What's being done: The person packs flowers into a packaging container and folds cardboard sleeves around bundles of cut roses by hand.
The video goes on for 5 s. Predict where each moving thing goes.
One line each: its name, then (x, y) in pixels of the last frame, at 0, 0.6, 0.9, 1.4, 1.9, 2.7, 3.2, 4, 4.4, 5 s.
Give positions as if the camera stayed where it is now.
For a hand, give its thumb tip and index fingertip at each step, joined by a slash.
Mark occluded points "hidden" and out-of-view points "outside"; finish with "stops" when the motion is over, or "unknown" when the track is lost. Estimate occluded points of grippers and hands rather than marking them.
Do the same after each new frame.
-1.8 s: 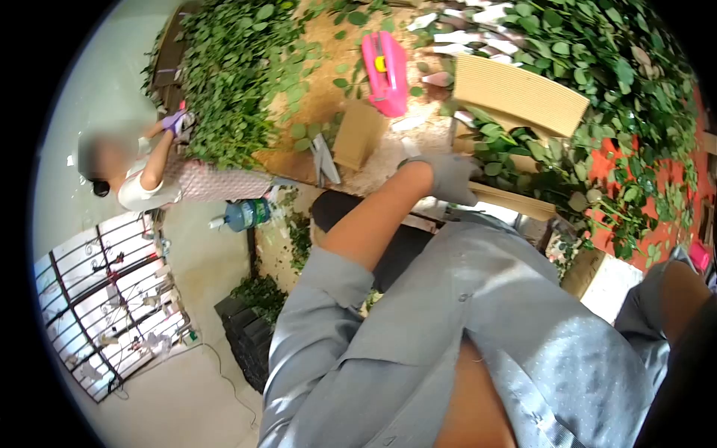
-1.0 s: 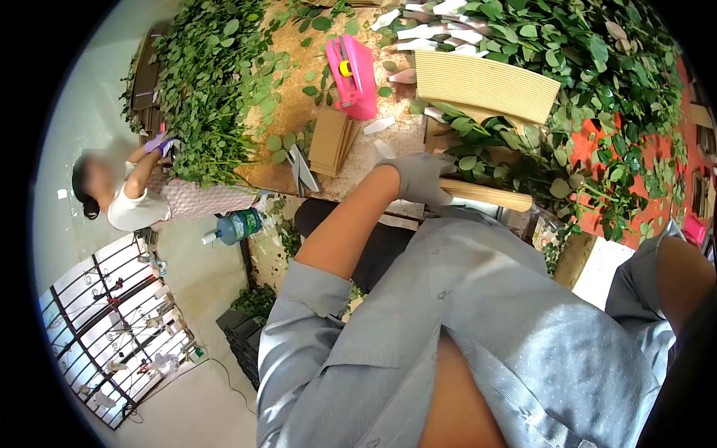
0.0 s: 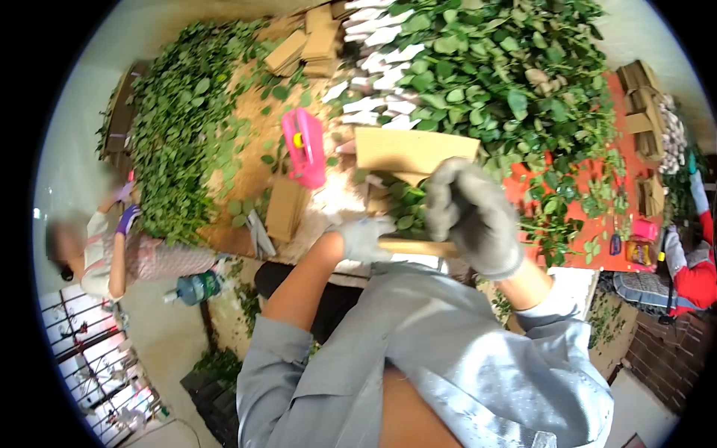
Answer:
white mesh bud sleeve: (375, 180) (375, 180) (375, 180) (381, 192) (386, 203) (393, 199) hidden hidden hidden hidden
left hand: (389, 256)/(393, 228) (388, 259)/(394, 234) (388, 257)/(388, 233) (386, 259)/(389, 232) (389, 257)/(391, 228) (393, 215)/(390, 203) (371, 205)/(374, 200) (385, 261)/(390, 223) stops
right hand: (472, 170)/(440, 191) (421, 272)/(407, 262) (395, 406)/(381, 381) (372, 211)/(365, 191) (411, 202)/(404, 192) (406, 208)/(400, 197) (410, 206)/(404, 192) (405, 208)/(394, 194) (406, 211)/(398, 198) (503, 90)/(500, 73)

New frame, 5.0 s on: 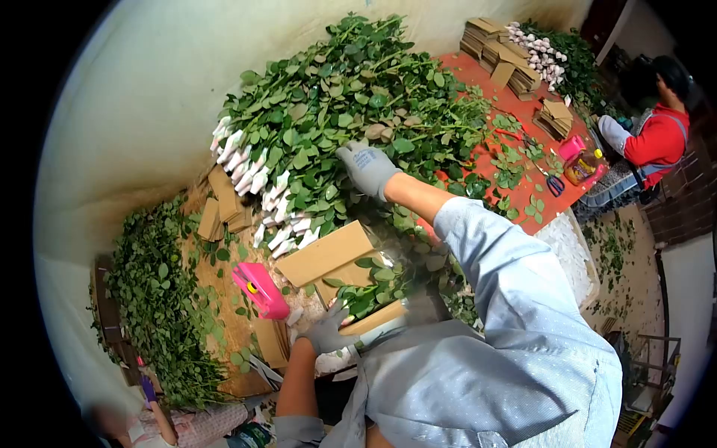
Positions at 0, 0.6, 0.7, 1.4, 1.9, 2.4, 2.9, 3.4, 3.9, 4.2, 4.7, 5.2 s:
leafy rose with pale bud: hidden (338, 138) (344, 127) (375, 259) (360, 207) hidden hidden hidden hidden hidden hidden hidden
leafy rose with pale bud: hidden hidden hidden hidden hidden (373, 141) (399, 112) (383, 261) (379, 265) stops
white mesh bud sleeve: hidden hidden hidden hidden hidden hidden (316, 136) (326, 286) (324, 286) (326, 292) (327, 291) hidden
left hand: (357, 341)/(344, 310) (357, 339)/(346, 309) (358, 338)/(346, 309) (357, 340)/(346, 313) (358, 340)/(345, 311) (359, 340)/(345, 312) (358, 339)/(346, 311) (358, 338)/(347, 313) (357, 337)/(345, 311) (356, 340)/(345, 312) (322, 300)/(317, 292) (310, 316)/(306, 308)
right hand: (349, 167)/(340, 156) (353, 151)/(349, 144) (350, 131)/(347, 125) (402, 240)/(396, 233) (377, 211)/(368, 200) (383, 135)/(383, 131) (439, 112)/(426, 100) (402, 259)/(393, 252) (351, 284)/(343, 274) (345, 285)/(335, 280) stops

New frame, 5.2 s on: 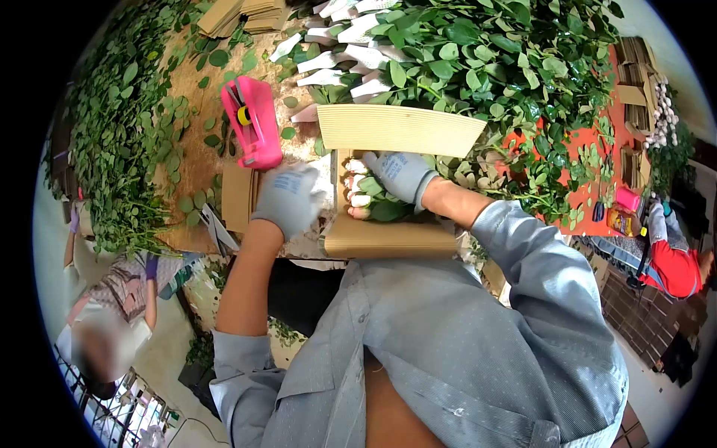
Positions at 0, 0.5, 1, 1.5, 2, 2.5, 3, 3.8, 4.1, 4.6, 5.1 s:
leafy rose with pale bud: (431, 175) (438, 179) (444, 185) (444, 185) hidden hidden hidden hidden hidden hidden hidden
leafy rose with pale bud: hidden hidden hidden hidden (499, 26) (531, 57) (479, 202) (446, 168) (451, 174) (443, 169) (444, 170)
white mesh bud sleeve: hidden hidden hidden hidden hidden outside (287, 239) (362, 158) (364, 160) (354, 156) (350, 155)
left hand: (318, 194)/(315, 177) (359, 212)/(373, 188) (356, 212)/(373, 185) (369, 220)/(370, 186) (360, 216)/(374, 188) (362, 216)/(373, 187) (362, 212)/(372, 178) (358, 215)/(375, 186) (359, 214)/(373, 185) (361, 216)/(376, 190) (349, 164)/(350, 145)
right hand: (380, 169)/(371, 158) (376, 171)/(370, 160) (480, 115)/(484, 103) (471, 137)/(468, 135) (466, 12)/(459, 2) (492, 40)/(493, 29) (470, 200)/(464, 184) (448, 180)/(449, 164) (401, 181)/(399, 163) (379, 161)/(378, 152) (379, 160)/(372, 146)

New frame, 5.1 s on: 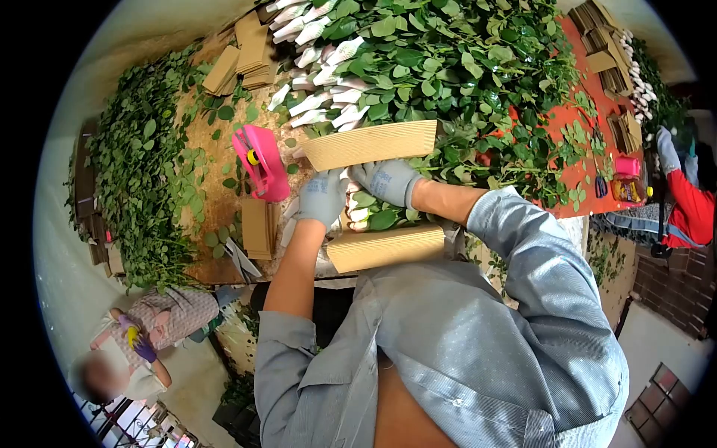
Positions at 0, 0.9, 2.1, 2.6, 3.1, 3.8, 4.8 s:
left hand: (343, 183)/(342, 168) (299, 205)/(297, 202) (354, 222)/(364, 198) (356, 220)/(363, 198) (353, 209)/(358, 184) (381, 253)/(373, 231) (367, 245)/(365, 239)
right hand: (367, 175)/(359, 164) (371, 175)/(356, 162) (378, 180)/(362, 168) (377, 183)/(359, 168) (423, 183)/(421, 170) (382, 223)/(381, 210) (388, 232)/(391, 221)

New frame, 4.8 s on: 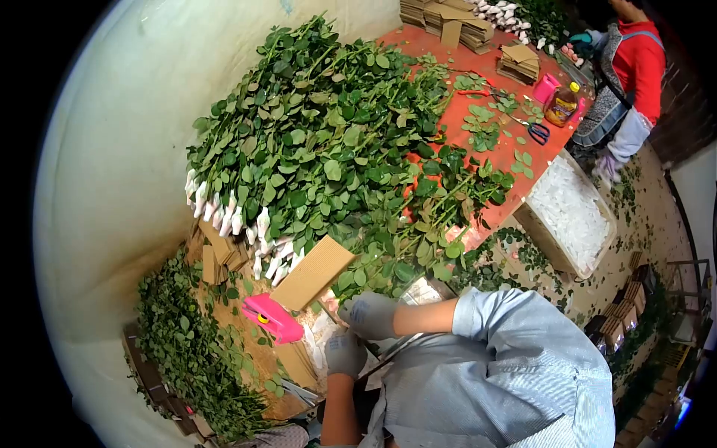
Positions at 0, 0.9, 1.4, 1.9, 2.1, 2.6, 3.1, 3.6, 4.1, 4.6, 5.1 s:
large corrugated cardboard sheet: hidden hidden hidden hidden hidden hidden (522, 199) (521, 225) (502, 319) (467, 374) (263, 294)
left hand: (359, 340)/(356, 336) (357, 340)/(359, 334) (359, 340)/(357, 336) (360, 338)/(356, 326) (371, 343)/(355, 322) (460, 377)/(454, 366) (485, 375)/(478, 370) (481, 364)/(476, 360) (488, 363)/(470, 344) (448, 369)/(437, 356) (232, 391)/(239, 364)
right hand: (357, 325)/(356, 317) (356, 327)/(352, 318) (357, 327)/(352, 317) (378, 353)/(364, 347) (433, 367)/(425, 362) (514, 299)/(510, 293) (501, 221)/(500, 215) (524, 269)/(523, 264) (527, 305)/(518, 298) (519, 423)/(509, 377) (404, 278)/(383, 249)

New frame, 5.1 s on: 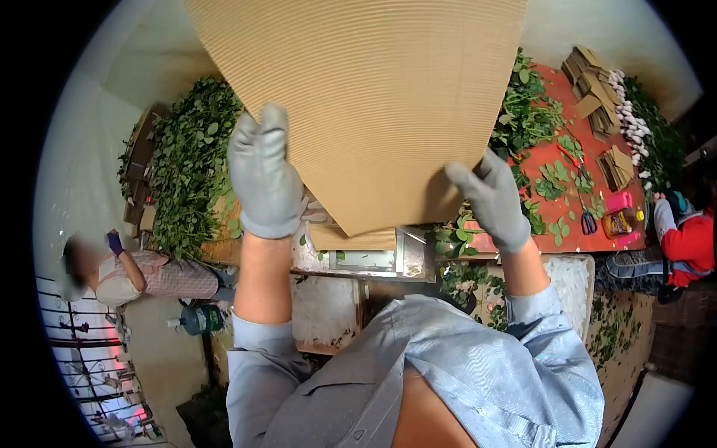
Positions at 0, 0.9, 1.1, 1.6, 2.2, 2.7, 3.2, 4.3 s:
large corrugated cardboard sheet: (370, 84) (340, 110) (348, 118) (354, 128) (391, 199) (381, 160) (374, 147) (361, 160)
left hand: (274, 117)/(296, 111) (313, 195)/(305, 202) (321, 203)/(316, 209) (324, 202)/(325, 203) (338, 219)/(334, 224) (339, 221)/(335, 227) (339, 221)/(331, 227) (309, 230)/(311, 224)
right hand: (450, 163)/(447, 144) (367, 156)/(369, 155) (370, 162)/(373, 159) (374, 152)/(377, 155) (404, 195)/(402, 185) (389, 177)/(403, 179) (350, 196)/(352, 188) (347, 192)/(351, 191)

